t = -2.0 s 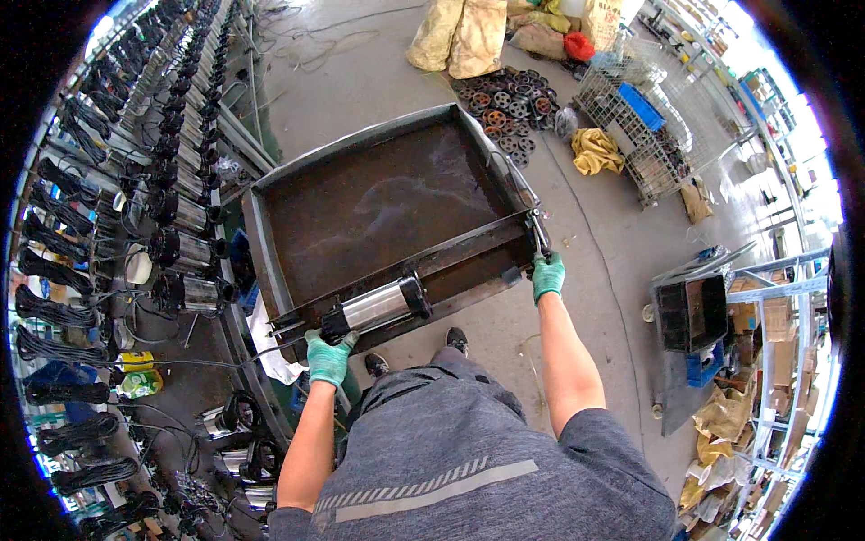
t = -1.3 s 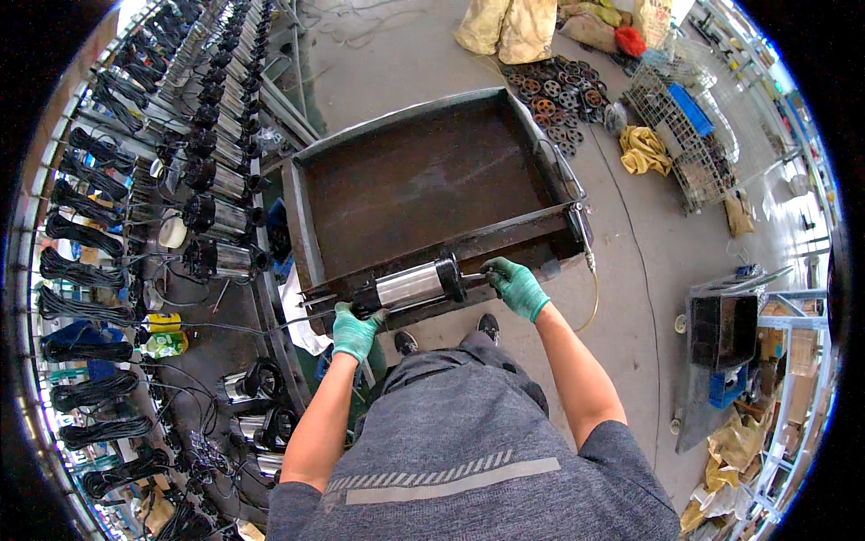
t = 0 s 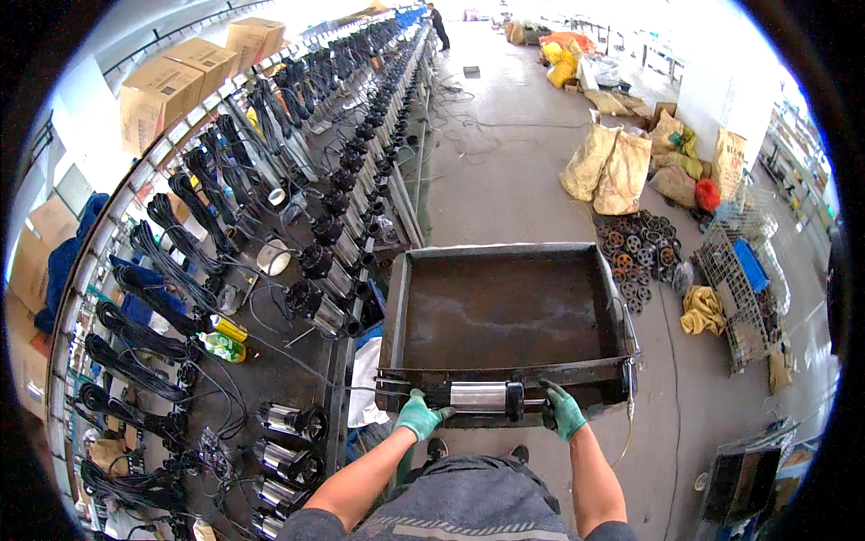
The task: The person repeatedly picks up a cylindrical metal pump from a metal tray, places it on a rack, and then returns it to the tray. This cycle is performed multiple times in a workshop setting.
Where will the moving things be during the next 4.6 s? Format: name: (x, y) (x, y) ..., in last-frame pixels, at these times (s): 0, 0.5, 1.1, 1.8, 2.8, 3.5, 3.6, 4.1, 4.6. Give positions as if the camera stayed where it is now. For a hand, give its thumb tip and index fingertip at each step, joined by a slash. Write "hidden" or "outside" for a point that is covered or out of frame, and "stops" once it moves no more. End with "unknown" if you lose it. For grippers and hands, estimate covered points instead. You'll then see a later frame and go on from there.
metal air nozzle with yellow hose: (631, 383) (631, 383) (631, 383) (631, 383) (631, 383) (633, 384) (634, 384) (601, 419) (565, 428)
right hand: (551, 383)/(542, 391) (546, 389)/(544, 396) (544, 391)/(542, 401) (541, 407)/(541, 400) (546, 388)/(541, 399) (625, 398)/(638, 396) (624, 396)/(637, 394) (585, 385)/(586, 382) (563, 390)/(556, 397)

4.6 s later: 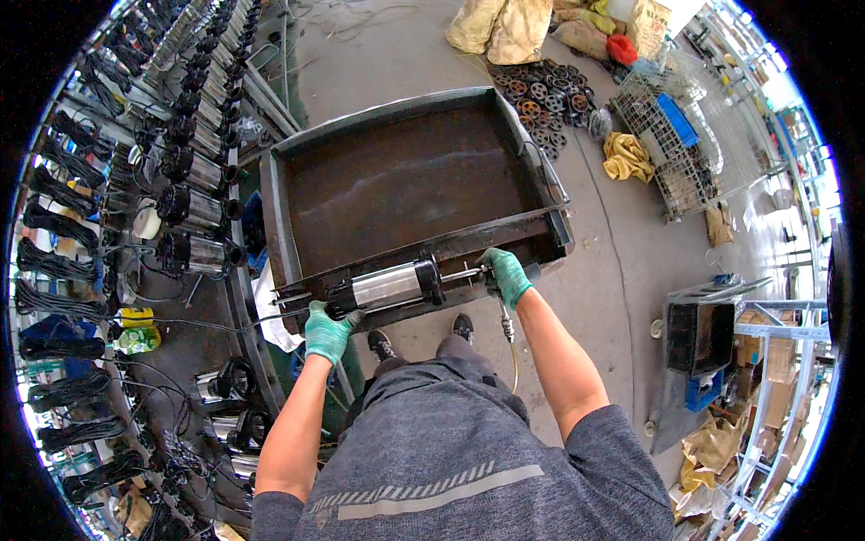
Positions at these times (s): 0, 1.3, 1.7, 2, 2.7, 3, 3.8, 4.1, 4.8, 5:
metal air nozzle with yellow hose: (499, 300) (564, 226) (555, 238) stops
long metal T-handle fitting: (292, 299) (292, 299) (292, 299) (297, 296) (300, 292) (315, 303) (325, 306) (326, 305) stops
left hand: (363, 315)/(328, 304) (358, 313)/(328, 302) (370, 311)/(336, 302) (293, 297)/(286, 288) (295, 292)/(294, 287) (294, 297)/(300, 298) (318, 316)/(316, 295) (313, 307)/(321, 301) (324, 314)/(320, 299) (326, 309)/(323, 299)
right hand: (485, 255)/(479, 264) (560, 215)/(563, 214) (472, 217)/(477, 212) (405, 254)/(413, 250) (411, 249)/(420, 247) stops

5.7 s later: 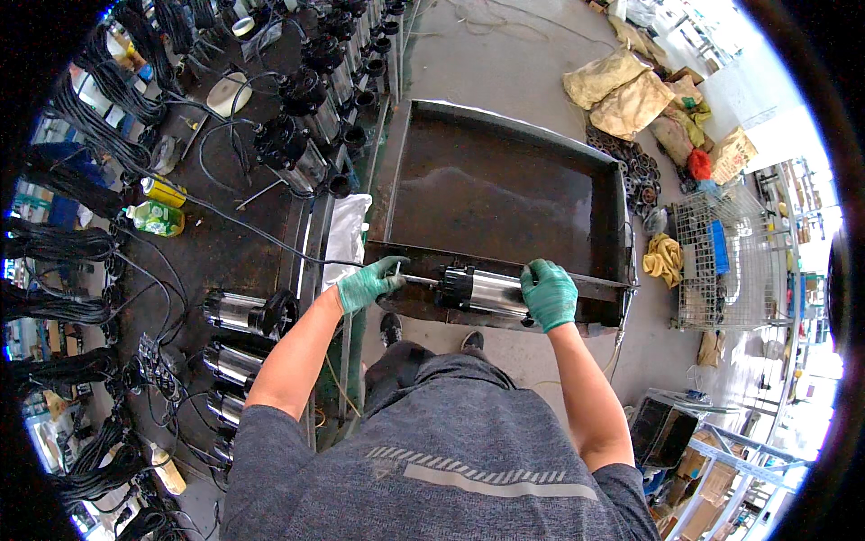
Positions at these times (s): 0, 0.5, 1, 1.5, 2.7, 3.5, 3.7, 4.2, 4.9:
coiled black power cable: (100, 127) (100, 127) (100, 127) (100, 127) (99, 104) (245, 210) stops
left hand: (405, 281)/(410, 263) (406, 277)/(407, 275) (411, 274)/(417, 265) (406, 288)/(402, 274) (142, 152)/(120, 150) (381, 268)/(374, 277) (400, 263)/(394, 289) (386, 278)/(386, 264) (388, 262)/(391, 271)

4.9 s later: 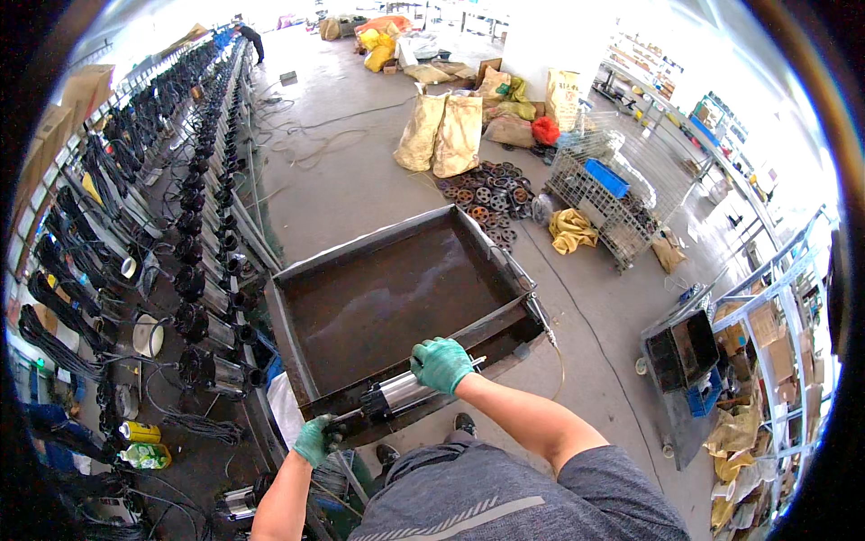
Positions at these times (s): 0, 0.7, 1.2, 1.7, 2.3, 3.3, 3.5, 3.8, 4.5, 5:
metal air nozzle with yellow hose: (543, 322) (543, 322) (543, 322) (543, 322) (543, 322) (397, 396) (367, 435) (322, 456) (318, 442) (320, 442)
left hand: (327, 413)/(335, 418) (337, 429)/(342, 423) (338, 428)/(330, 422) (334, 429)/(329, 418) (328, 429)/(317, 410) (382, 386)/(367, 368) (325, 403)/(336, 401) (300, 421)/(311, 430) (318, 413)/(326, 424) (324, 415)/(329, 424)
right hand: (415, 359)/(421, 357) (414, 360)/(419, 357) (414, 361)/(419, 358) (412, 362)/(417, 358) (412, 357)/(416, 353) (418, 423)/(409, 408) (407, 432)/(392, 412) (425, 369)/(422, 357) stops

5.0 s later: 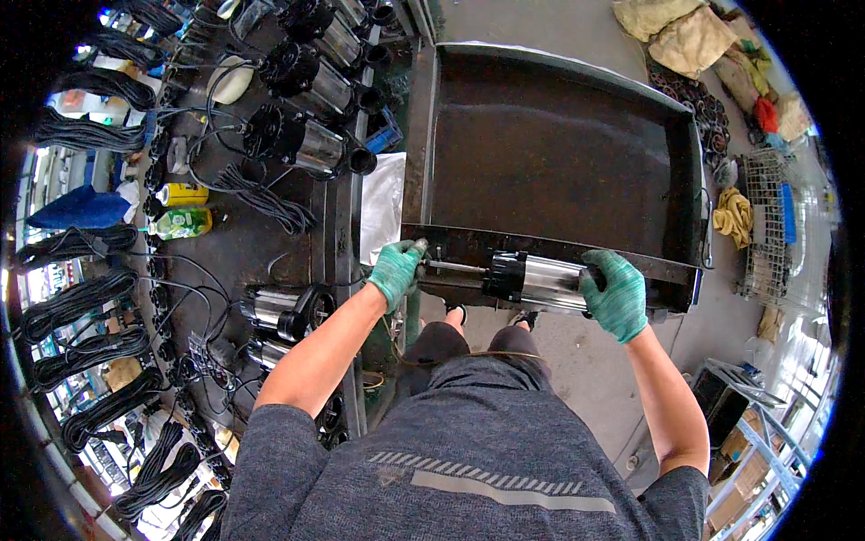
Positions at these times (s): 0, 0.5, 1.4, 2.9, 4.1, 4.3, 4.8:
cylindrical steel pump with black ends: (551, 284) (547, 281) (555, 281) (624, 193) (563, 186) stops
metal air nozzle with yellow hose: (408, 280) (406, 297) (688, 296) (698, 270) stops
long metal T-handle fitting: (456, 266) (456, 268) (471, 278) (537, 173) (491, 177) stops
left hand: (426, 240)/(425, 253) (399, 234)/(406, 241) (534, 317)/(535, 306) (482, 218)/(466, 216) (468, 196)/(454, 209) (467, 193)/(450, 207) (461, 192)/(443, 207)
right hand: (585, 274)/(589, 259) (579, 279)/(584, 260) (680, 320)/(684, 319) (661, 192)/(665, 174) (654, 209)/(658, 196) (673, 224)/(675, 221) (669, 219)/(670, 224)

